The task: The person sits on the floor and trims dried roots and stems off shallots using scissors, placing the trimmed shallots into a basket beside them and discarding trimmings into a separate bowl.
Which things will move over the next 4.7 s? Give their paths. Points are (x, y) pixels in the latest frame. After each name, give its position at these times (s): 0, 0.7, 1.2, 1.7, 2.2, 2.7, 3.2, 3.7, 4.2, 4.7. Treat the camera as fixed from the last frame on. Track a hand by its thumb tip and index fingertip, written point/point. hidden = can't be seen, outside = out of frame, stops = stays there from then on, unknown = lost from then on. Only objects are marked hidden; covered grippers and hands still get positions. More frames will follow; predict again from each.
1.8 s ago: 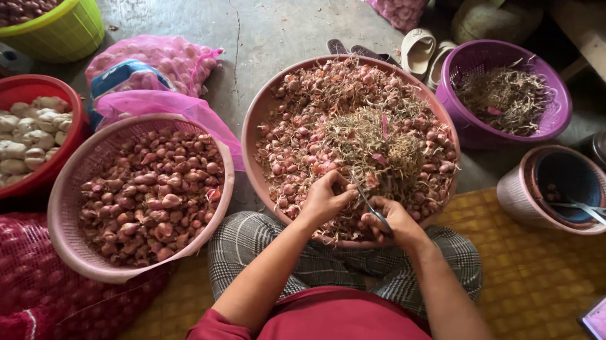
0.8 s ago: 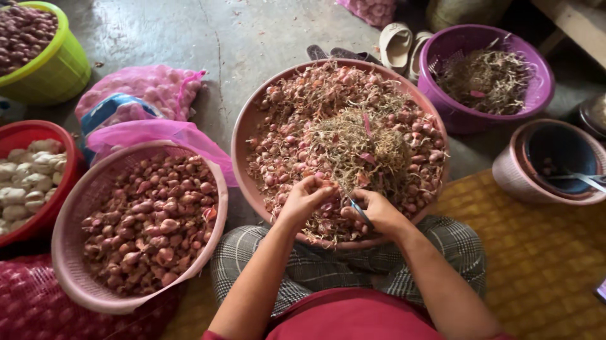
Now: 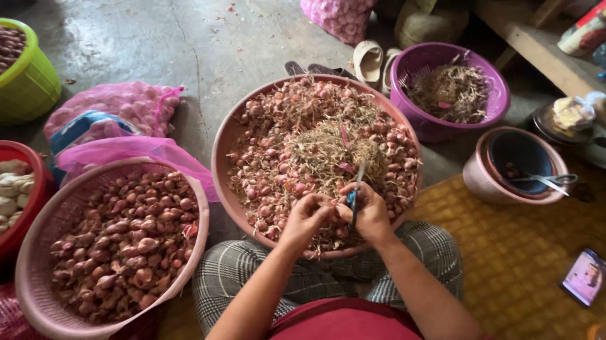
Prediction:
blue-handled scissors: (353, 195) (353, 195) (348, 218) (355, 202) (362, 193) (362, 188) (346, 217) (379, 187) (343, 140) (339, 137)
bunch of shallots with dried stems: (331, 159) (331, 159) (331, 159) (331, 159) (331, 159) (331, 159) (331, 159) (331, 159) (327, 164) (319, 162)
small red shallot: (331, 205) (327, 205) (324, 205) (332, 209) (337, 216) (323, 206) (320, 203) hidden hidden hidden
left hand: (331, 208)/(330, 204) (328, 207)/(326, 203) (325, 208)/(323, 205) (328, 208)/(329, 206) (333, 217)/(332, 206) (322, 207)/(321, 198) (322, 206)/(304, 189) (226, 192)/(208, 183) (276, 195)/(265, 179) (271, 199)/(266, 190)
right hand: (338, 206)/(343, 192) (339, 207)/(346, 190) (338, 235)/(352, 221) (337, 210)/(345, 195) (345, 199)/(356, 186) (344, 200)/(358, 183) (336, 237)/(348, 220) (357, 197)/(371, 182) (329, 163)/(346, 136) (328, 158)/(343, 130)

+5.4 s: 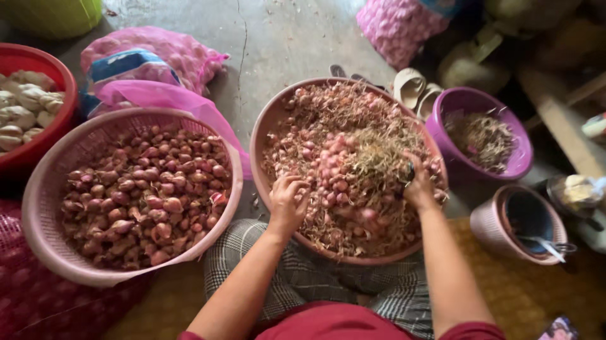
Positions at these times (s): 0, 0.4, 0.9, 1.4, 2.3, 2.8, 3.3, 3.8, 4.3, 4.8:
blue-handled scissors: (408, 173) (444, 170) (370, 226) (361, 211) (364, 213) (377, 225) (362, 215) (373, 211) (370, 226) (359, 221)
small red shallot: hidden hidden (333, 186) (331, 190) (342, 193) (342, 191) (337, 194) (321, 191) (328, 197) (334, 205)
left hand: (308, 194)/(306, 184) (334, 185)/(333, 180) (333, 187)/(331, 179) (329, 191)/(330, 185) (338, 190)/(337, 188) (348, 194)/(341, 190) (338, 192)/(335, 190) (327, 188)/(322, 191) (328, 199)/(325, 199) (334, 204)/(331, 200)
right hand: (392, 178)/(402, 151) (424, 182)/(443, 164) (362, 236)/(364, 229) (350, 215)/(357, 212) (351, 218)/(358, 213) (370, 235)/(372, 231) (351, 223)/(358, 221) (363, 217)/(365, 216) (359, 240)/(361, 231) (349, 236)/(355, 228)

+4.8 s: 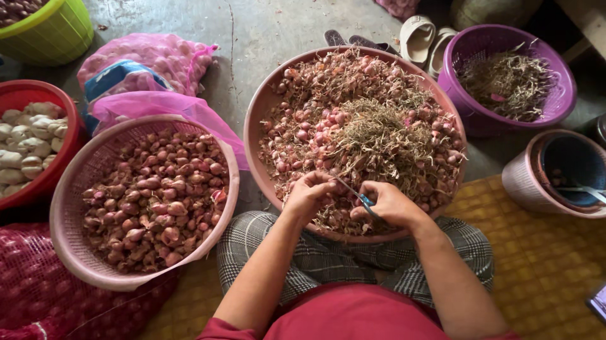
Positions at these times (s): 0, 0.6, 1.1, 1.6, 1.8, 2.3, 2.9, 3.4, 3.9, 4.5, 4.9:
blue-handled scissors: (363, 198) (368, 187) (391, 177) (375, 194) (368, 191) (351, 185) (365, 197) (347, 198) (372, 195) (356, 197) (380, 182)
small red shallot: (335, 185) (347, 197) hidden hidden hidden hidden hidden hidden hidden hidden hidden
small red shallot: hidden hidden hidden (331, 158) (332, 165) (329, 166) (322, 172) (321, 180) (335, 176) (330, 180) (339, 159)
left hand: (334, 184)/(332, 180) (346, 196)/(344, 192) (251, 169)/(248, 163) (336, 165)/(331, 158) (335, 168)/(332, 160) (330, 166)/(328, 165) (326, 180)/(321, 171) (323, 181)/(321, 182) (338, 176)/(332, 170) (331, 181)/(329, 179) (347, 166)/(337, 162)
right hand: (353, 215)/(360, 206) (354, 202)/(358, 182) (376, 188)/(387, 172) (362, 204)/(369, 195) (358, 205)/(363, 197) (342, 191)/(351, 191) (355, 203)/(359, 201) (337, 206)/(345, 204) (363, 204)/(367, 201) (345, 206)/(353, 203) (371, 189)/(373, 188)

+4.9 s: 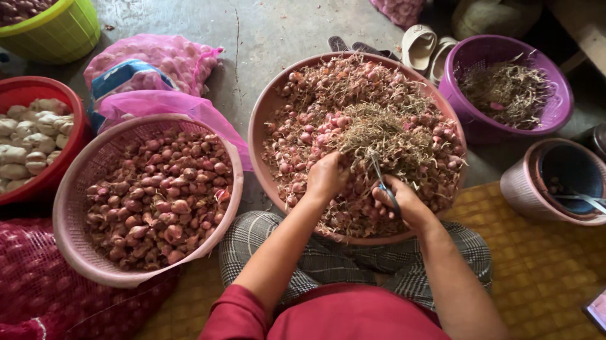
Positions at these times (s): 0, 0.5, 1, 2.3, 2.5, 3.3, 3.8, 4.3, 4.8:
blue-handled scissors: (383, 185) (378, 200) (368, 183) (407, 175) (394, 187) (375, 186) (391, 184) (396, 208) (375, 205)
small red shallot: (343, 161) (342, 169) (346, 166) (357, 164) (352, 167) (347, 164) (334, 164) (349, 183) (351, 193)
left hand: (350, 169)/(341, 164) (342, 167)/(341, 171) (348, 166)/(347, 168) (365, 166)/(357, 157) (351, 162)/(351, 161) (345, 159)/(346, 164) (337, 162)/(337, 168) (354, 183)/(346, 179) (355, 194)/(347, 186)
right hand: (375, 191)/(375, 190) (370, 208)/(374, 209) (356, 184)/(358, 183) (396, 182)/(394, 166) (386, 196)/(387, 184) (362, 191)/(368, 184) (382, 195)/(387, 187) (388, 217)/(390, 209) (363, 214)/(372, 207)

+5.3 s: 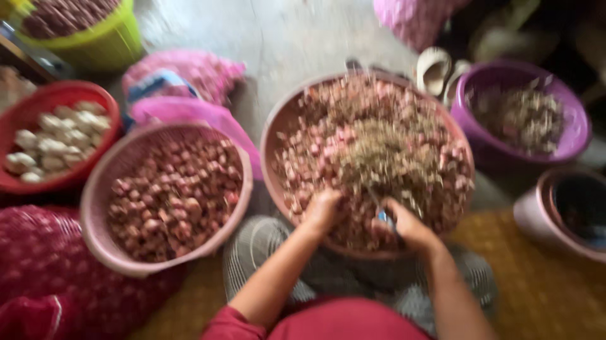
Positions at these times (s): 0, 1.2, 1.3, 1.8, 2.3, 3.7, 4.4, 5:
blue-handled scissors: (383, 215) (403, 206) (396, 209) (379, 235) (392, 214) (374, 209) (379, 218) (373, 226)
small red shallot: hidden hidden hidden (342, 210) (349, 211) (364, 207) (349, 194) (349, 206)
left hand: (346, 209)/(343, 200) (272, 179)/(271, 179) (328, 199)/(323, 196) (342, 212)/(337, 209) (352, 213)/(347, 210) (359, 207)/(355, 205) (346, 197)/(346, 188) (350, 207)/(347, 201)
right hand: (371, 223)/(378, 216) (389, 213)/(395, 203) (385, 219)/(391, 209) (368, 247)/(374, 241) (379, 225)/(384, 217) (365, 217)/(370, 202) (363, 231)/(383, 217) (366, 236)/(375, 228)

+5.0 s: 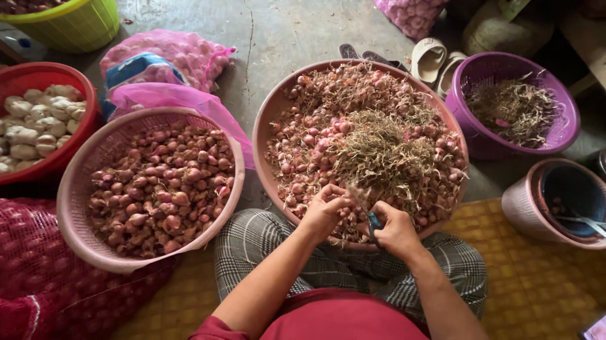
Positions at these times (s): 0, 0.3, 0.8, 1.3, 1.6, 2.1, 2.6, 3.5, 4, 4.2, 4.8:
blue-handled scissors: (371, 218) (378, 199) (393, 194) (381, 197) (407, 164) (376, 143) (418, 141) (398, 164) (374, 210) (370, 201) (371, 207)
bunch of shallots with dried stems: (381, 154) (381, 154) (381, 154) (381, 154) (381, 154) (352, 147) (366, 139) (369, 151) (379, 152) stops
small red shallot: (347, 197) (357, 203) (360, 206) (339, 200) hidden hidden hidden hidden hidden hidden hidden
left hand: (348, 199)/(344, 193) (353, 209)/(356, 197) (356, 208)/(358, 198) (337, 195)/(345, 194) (228, 166)/(213, 153) (278, 176)/(275, 163) (278, 176)/(277, 169) (327, 167)/(327, 160) (348, 171)/(341, 164) (351, 176)/(344, 170) (342, 175)/(338, 172)
right hand: (363, 228)/(373, 220) (361, 213)/(372, 195) (372, 201)/(378, 189) (367, 200)/(378, 186) (376, 173)/(404, 152) (382, 152)/(380, 134) (404, 163)/(415, 130) (390, 168)/(400, 149) (366, 217)/(372, 216) (361, 205)/(369, 206) (361, 215)/(369, 214)

